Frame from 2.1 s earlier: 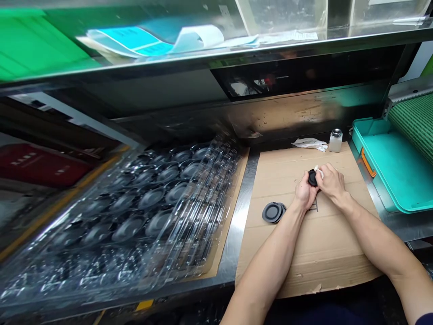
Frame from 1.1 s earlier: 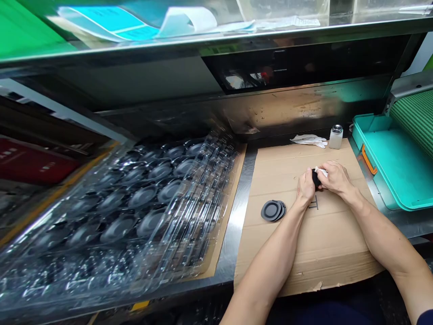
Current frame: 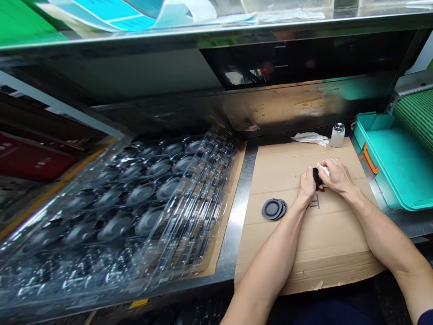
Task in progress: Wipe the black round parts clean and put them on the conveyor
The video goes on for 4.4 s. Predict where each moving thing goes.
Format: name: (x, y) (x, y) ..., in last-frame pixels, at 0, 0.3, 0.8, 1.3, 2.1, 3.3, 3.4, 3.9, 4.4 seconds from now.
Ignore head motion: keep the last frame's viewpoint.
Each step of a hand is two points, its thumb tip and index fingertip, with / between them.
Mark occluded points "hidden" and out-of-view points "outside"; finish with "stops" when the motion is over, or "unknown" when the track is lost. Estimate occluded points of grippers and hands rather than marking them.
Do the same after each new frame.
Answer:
black round plastic cap: (317, 177) (317, 177) (319, 179) (304, 170) (312, 171) (303, 168) (307, 169) (306, 168) (309, 170)
small white wiping cloth: (323, 169) (323, 170) (322, 169) (324, 159) (314, 168) hidden hidden (346, 157) (346, 157)
beige half-round sponge: hidden hidden hidden (330, 180) (330, 180) (317, 171) (317, 163) (312, 160) (315, 165)
left hand: (311, 164)/(321, 177) (312, 164)/(320, 177) (314, 165)/(322, 176) (297, 167)/(309, 161) (305, 165)/(316, 161) (296, 164)/(303, 159) (302, 165)/(307, 159) (299, 164)/(308, 155) (305, 164)/(314, 157)
right hand: (320, 169)/(320, 169) (320, 170)/(320, 169) (319, 168)/(319, 170) (326, 159)/(325, 159) (312, 175)/(311, 177) (319, 175)/(319, 167) (314, 169)/(316, 160) (309, 172)/(309, 162) (316, 170)/(314, 160)

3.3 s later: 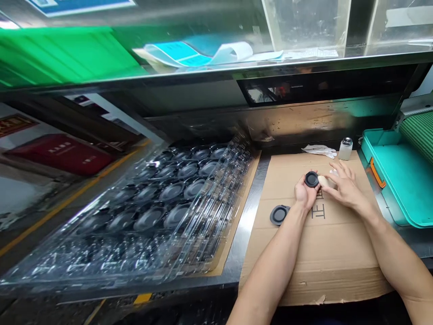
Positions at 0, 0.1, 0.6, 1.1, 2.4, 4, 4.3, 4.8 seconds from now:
black round plastic cap: (311, 179) (315, 180) (314, 178) (317, 181) (320, 183) (291, 174) hidden hidden
small white wiping cloth: hidden hidden (352, 170) (352, 170) (352, 170) (360, 166) (360, 172) hidden
beige half-round sponge: (324, 181) (325, 174) (321, 171) (323, 177) (328, 176) (349, 193) stops
left hand: (305, 174)/(311, 170) (310, 176)/(315, 170) (308, 174)/(316, 166) (313, 175)/(322, 169) (312, 176)/(322, 172) (296, 163)/(292, 166) (299, 168)/(291, 172) (429, 131)/(416, 131)
right hand: (326, 186)/(326, 178) (322, 180)/(323, 171) (316, 182)/(317, 173) (323, 181)/(322, 171) (324, 178)/(325, 174) (339, 171)/(338, 178) (341, 175)/(338, 171) (339, 176)/(336, 174)

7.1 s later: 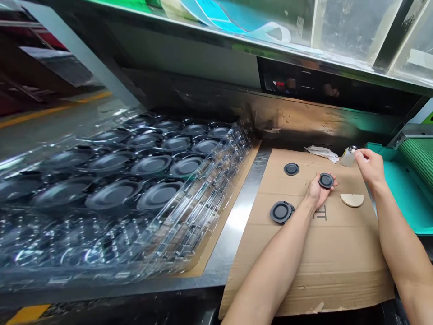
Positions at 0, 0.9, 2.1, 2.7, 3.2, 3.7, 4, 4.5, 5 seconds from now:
small white wiping cloth: (354, 153) (332, 181) (336, 186) (332, 188) (328, 188) (338, 182) (334, 187) stops
left hand: (319, 172)/(330, 174) (325, 174)/(334, 179) (322, 173)/(334, 175) (324, 174)/(337, 174) (320, 173)/(333, 171) (325, 176)/(338, 178) stops
right hand: (356, 153)/(353, 154) (332, 183)/(329, 185) (335, 186)/(332, 185) (329, 188)/(324, 187) (328, 190)/(324, 190) (336, 181)/(332, 180) (331, 185)/(327, 185) stops

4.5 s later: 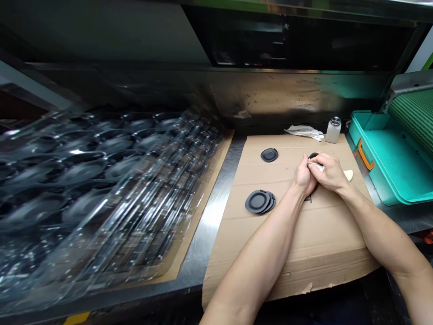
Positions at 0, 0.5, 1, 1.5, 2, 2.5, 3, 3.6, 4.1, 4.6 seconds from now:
black round plastic cap: (313, 158) (314, 162) (315, 162) (314, 162) (311, 160) (300, 158) (296, 157) (300, 159) (307, 162) (309, 159)
small white wiping cloth: (317, 165) (319, 163) (321, 159) (319, 165) (318, 167) (337, 150) (340, 153) (340, 154) (316, 161) (315, 163)
beige half-round sponge: (348, 175) (348, 175) (348, 175) (348, 175) (348, 175) (348, 175) (331, 173) (324, 184) stops
left hand: (305, 154)/(321, 152) (307, 153)/(321, 152) (306, 154)/(320, 154) (306, 152)/(319, 152) (298, 151)/(314, 150) (288, 154)/(300, 147) (285, 154)/(299, 147) (287, 149)/(308, 148) (296, 148)/(314, 153) (302, 150)/(317, 155)
right hand: (312, 164)/(307, 164) (315, 163)/(311, 164) (322, 161)/(318, 162) (320, 166)/(318, 168) (319, 168)/(317, 170) (334, 149)/(334, 149) (333, 176)/(333, 172) (337, 157)/(339, 152) (315, 162)/(310, 158) (311, 160)/(308, 163)

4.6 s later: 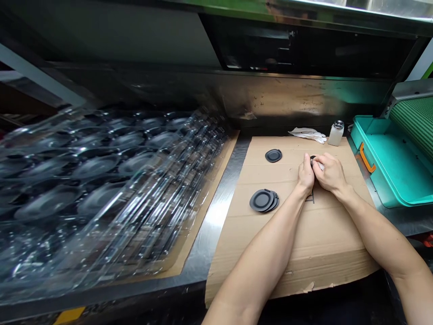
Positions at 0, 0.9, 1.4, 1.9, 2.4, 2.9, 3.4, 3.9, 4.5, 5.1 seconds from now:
small white wiping cloth: (319, 164) (327, 178) (326, 180) (342, 155) (336, 161) (355, 169) stops
beige half-round sponge: (329, 184) (329, 184) (329, 184) (329, 184) (325, 170) (313, 179) (315, 178) (333, 151) (323, 155) (322, 154)
left hand: (306, 152)/(320, 157) (311, 156)/(323, 157) (313, 155)/(323, 157) (294, 152)/(311, 151) (291, 153)/(308, 147) (291, 152)/(307, 147) (293, 153)/(307, 148) (305, 154)/(316, 149) stops
right hand: (315, 162)/(311, 164) (319, 163)/(319, 171) (319, 163)/(320, 170) (334, 157)/(336, 154) (330, 163)/(326, 157) (319, 186)/(322, 172) (315, 184)/(320, 170) (324, 154)/(327, 154) (316, 163)/(319, 156) (316, 163)/(318, 154)

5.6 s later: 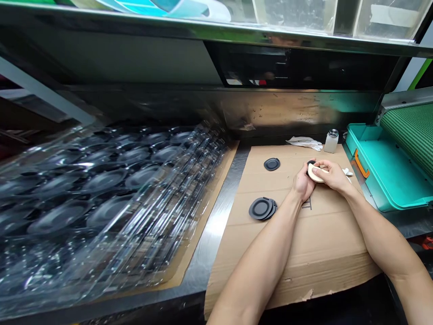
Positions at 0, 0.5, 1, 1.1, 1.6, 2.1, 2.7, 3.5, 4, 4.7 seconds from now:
small white wiping cloth: (348, 172) (348, 172) (348, 172) (348, 172) (348, 172) (348, 172) (348, 172) (318, 168) (318, 173) (347, 169)
beige half-round sponge: (315, 173) (315, 167) (316, 164) (320, 165) (319, 166) (319, 162) (329, 160) hidden hidden (325, 169)
left hand: (306, 162)/(315, 157) (307, 164)/(319, 163) (304, 164)/(313, 161) (302, 163)/(311, 159) (304, 162)/(315, 161) (303, 163)/(313, 160) (303, 163)/(316, 161) (299, 161)/(308, 156) (303, 164)/(312, 160) (296, 163)/(303, 158)
right hand: (314, 170)/(313, 169) (316, 166)/(316, 160) (317, 164)/(318, 159) (320, 163)/(320, 158) (319, 165)/(321, 161) (316, 164)/(318, 159) (329, 157)/(331, 153) (318, 167)/(316, 163) (317, 173)/(315, 173) (322, 174)/(321, 170)

